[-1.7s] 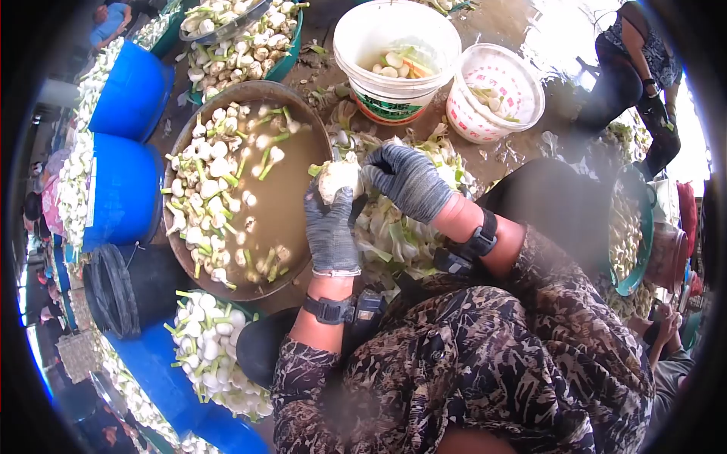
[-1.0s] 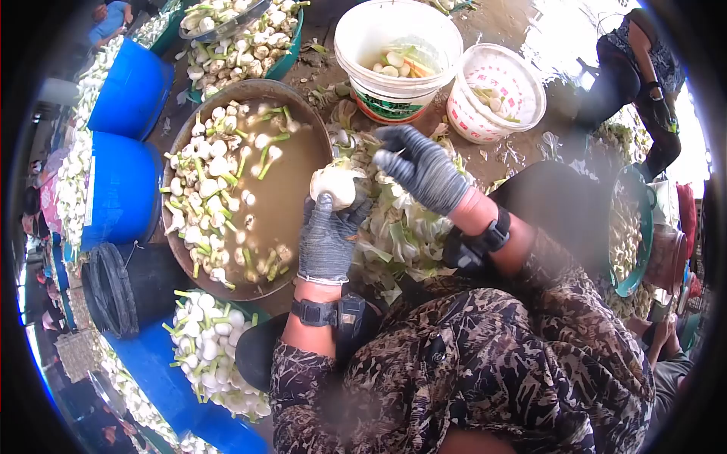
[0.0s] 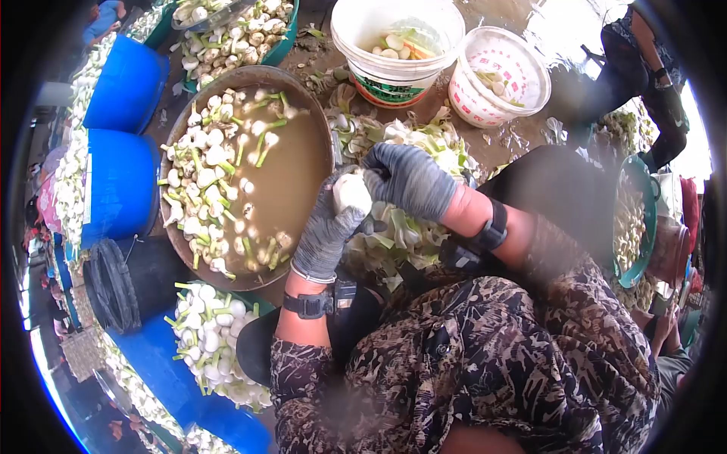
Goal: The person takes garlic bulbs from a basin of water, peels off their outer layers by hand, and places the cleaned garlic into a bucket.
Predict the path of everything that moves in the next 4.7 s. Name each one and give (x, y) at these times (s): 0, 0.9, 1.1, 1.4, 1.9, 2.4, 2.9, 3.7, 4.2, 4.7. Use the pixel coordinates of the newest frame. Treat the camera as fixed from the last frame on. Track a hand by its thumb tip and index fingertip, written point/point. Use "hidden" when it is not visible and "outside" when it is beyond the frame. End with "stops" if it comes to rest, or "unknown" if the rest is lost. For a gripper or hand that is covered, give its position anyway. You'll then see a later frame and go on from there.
large garlic bulb with green stem: (351, 193) (352, 174) (351, 178) (329, 168) hidden hidden hidden hidden hidden hidden
garlic bulb with green stem: hidden hidden hidden hidden hidden (266, 244) (331, 176) (352, 165) (338, 187) (365, 205)
left hand: (359, 205)/(356, 174) (363, 196)/(347, 166) (359, 186)/(351, 162) (321, 173)/(318, 146) (315, 193)/(288, 166) (264, 215)/(249, 195) (341, 186)/(315, 160) (361, 175)/(343, 153) (331, 197)/(341, 168) (383, 218)/(362, 172)
right hand: (366, 180)/(372, 172) (369, 170)/(372, 174) (388, 139)/(389, 147) (393, 159)/(408, 142) (373, 42)/(346, 48) (268, 230)/(282, 227) (332, 140)/(331, 196) (377, 149)/(385, 145) (368, 169)/(363, 154) (372, 188)/(374, 182)

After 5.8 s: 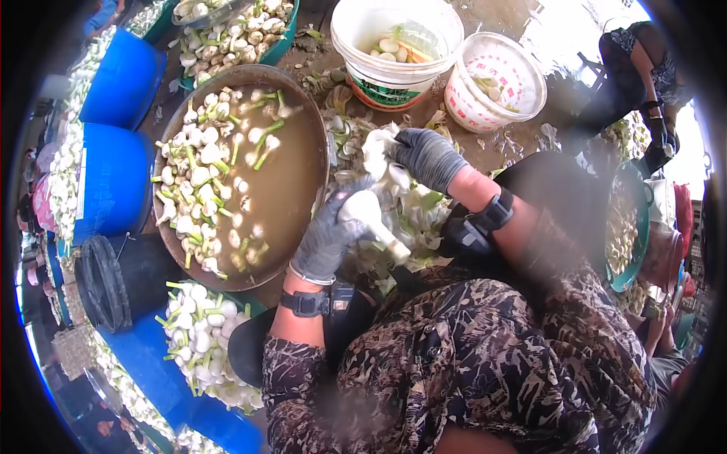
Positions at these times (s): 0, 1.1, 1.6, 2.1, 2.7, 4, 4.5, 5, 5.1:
garlic bulb with green stem: (363, 213) (342, 101) hidden hidden hidden hidden hidden hidden hidden
garlic bulb with green stem: (271, 143) (271, 143) (258, 138) (294, 160) (349, 168) (357, 174) stops
left hand: (376, 221)/(364, 183) (273, 185)/(290, 177) (244, 214)/(262, 202) (262, 203)/(260, 195) (349, 177)/(335, 159) (350, 180)/(342, 170) (345, 185)/(332, 168) (349, 188)/(336, 175) (351, 188)/(338, 176)
right hand: (393, 152)/(394, 150) (357, 123)/(355, 137) (267, 159)/(259, 141) (284, 177)/(276, 165) (368, 162)/(373, 156) (370, 165)/(369, 162) (363, 167)/(363, 163) stops

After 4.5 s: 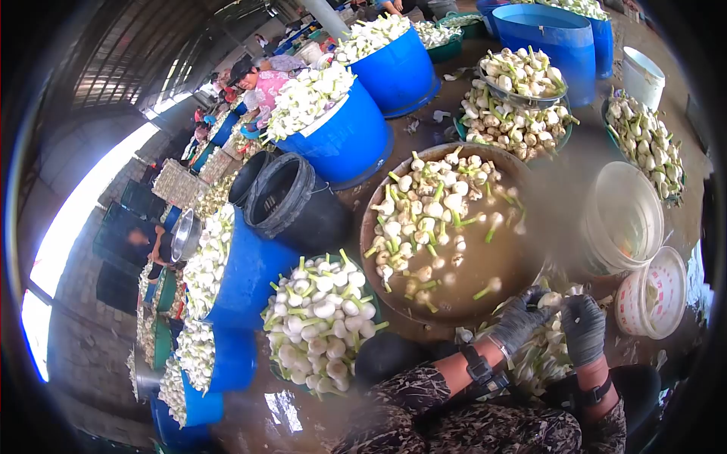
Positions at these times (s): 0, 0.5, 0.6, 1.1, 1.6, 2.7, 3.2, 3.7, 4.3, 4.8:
garlic bulb with green stem: (551, 302) (550, 304) (550, 305) (553, 307) (543, 315) (540, 323) (542, 329) (524, 330) (514, 315) (636, 279)
left hand: (550, 308)/(548, 292) (551, 312)/(549, 298) (551, 312)/(549, 299) (547, 309)/(555, 297) (550, 321)/(558, 314) (551, 329)/(558, 298) (549, 340)/(562, 306) (537, 309)/(537, 314) (505, 273)/(502, 292) (544, 310)/(549, 308)
right hand: (570, 306)/(572, 304) (569, 309)/(570, 307) (570, 306)/(570, 306) (589, 294)/(593, 286) (560, 320)/(559, 315) (562, 310)/(562, 312) (568, 307)/(565, 309) (561, 322)/(569, 313) (521, 334)/(516, 324) (619, 289)/(619, 281)

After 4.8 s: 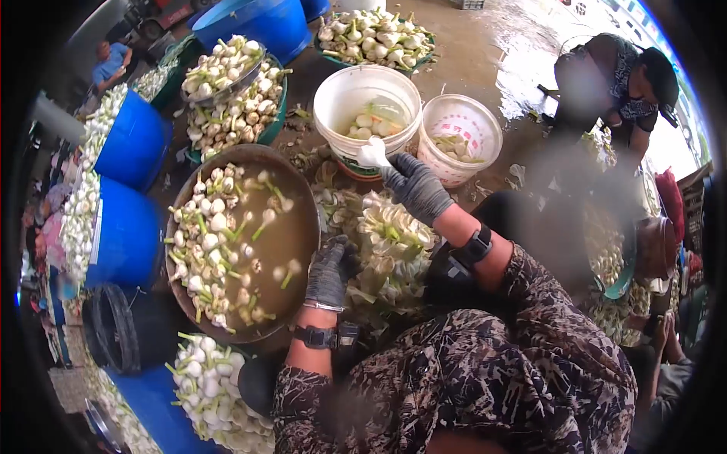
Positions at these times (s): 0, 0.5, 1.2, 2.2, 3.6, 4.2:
garlic bulb with green stem: (293, 268) (293, 268) hidden hidden (299, 226) (293, 231)
left hand: (335, 245)/(340, 239) (327, 251)/(334, 247) (277, 239)/(284, 237) (423, 166)/(421, 159) (286, 242)/(277, 230) (276, 256)/(271, 235)
right hand: (383, 171)/(382, 165) (367, 101)/(360, 105) (296, 242)/(298, 236) (362, 199)/(355, 199) (297, 224)/(301, 226) (315, 197)/(314, 194)

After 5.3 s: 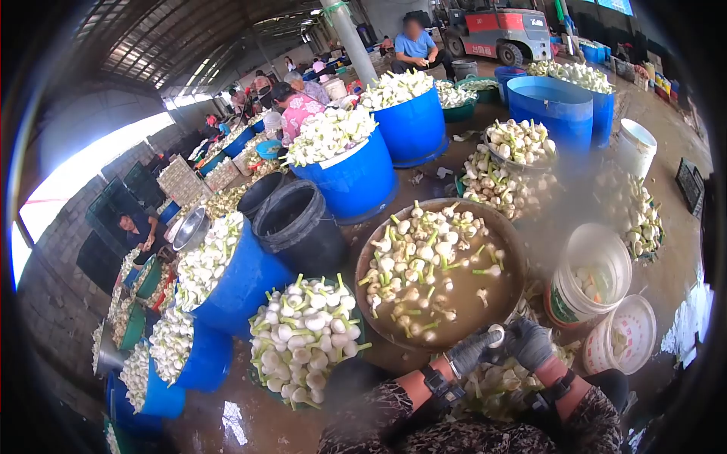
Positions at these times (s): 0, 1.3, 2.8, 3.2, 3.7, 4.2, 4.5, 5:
garlic bulb with green stem: (495, 335) (496, 356) hidden hidden hidden hidden hidden hidden
garlic bulb with green stem: hidden hidden (490, 331) (493, 330) (497, 329) (501, 332) (495, 336) (497, 344)
left hand: (497, 331)/(504, 329) (500, 366)/(510, 340) (461, 311)/(468, 313) (490, 334)/(493, 323) (497, 338)/(492, 320) (496, 337)/(503, 319) (502, 342)/(507, 330) (499, 356)/(508, 341)
right hand: (508, 336)/(509, 332) (502, 364)/(505, 364) (494, 346)/(501, 338) (513, 333)/(517, 325) (516, 335)/(522, 335) (544, 319)/(547, 316) (512, 341)/(517, 337) (508, 344)/(508, 342)

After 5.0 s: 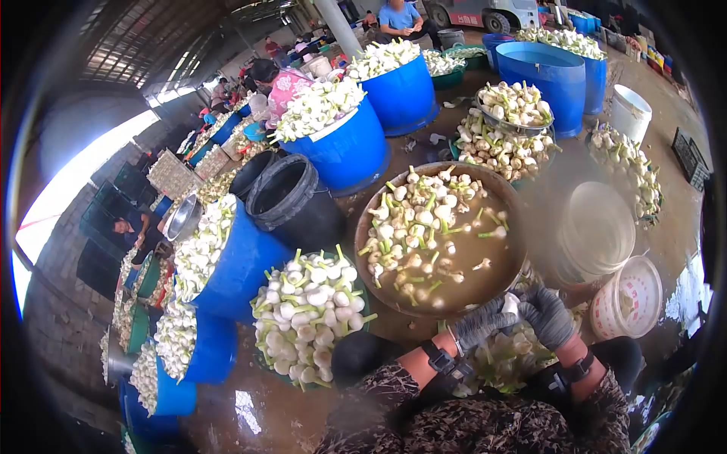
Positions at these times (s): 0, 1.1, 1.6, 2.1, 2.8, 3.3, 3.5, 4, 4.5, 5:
small garlic bulb with green stem: hidden hidden hidden hidden (500, 275) (508, 284) (510, 285) (498, 280) (499, 293) (509, 278)
left hand: (514, 317)/(521, 301) (512, 287)/(517, 297) (518, 280)/(528, 284) (473, 270)/(482, 269) (500, 278)/(497, 266) (510, 291)/(505, 279) (513, 291)/(511, 277) (495, 279)/(505, 271) (493, 270)/(503, 276) (512, 284)/(513, 273)
right hand: (523, 304)/(521, 301) (528, 322)/(528, 316) (607, 251)/(600, 252) (475, 284)/(478, 275) (518, 263)/(520, 258) (522, 285)/(526, 282) (528, 283)/(529, 281) (516, 284)/(515, 269) (523, 283)/(526, 273) (523, 288)/(525, 282)

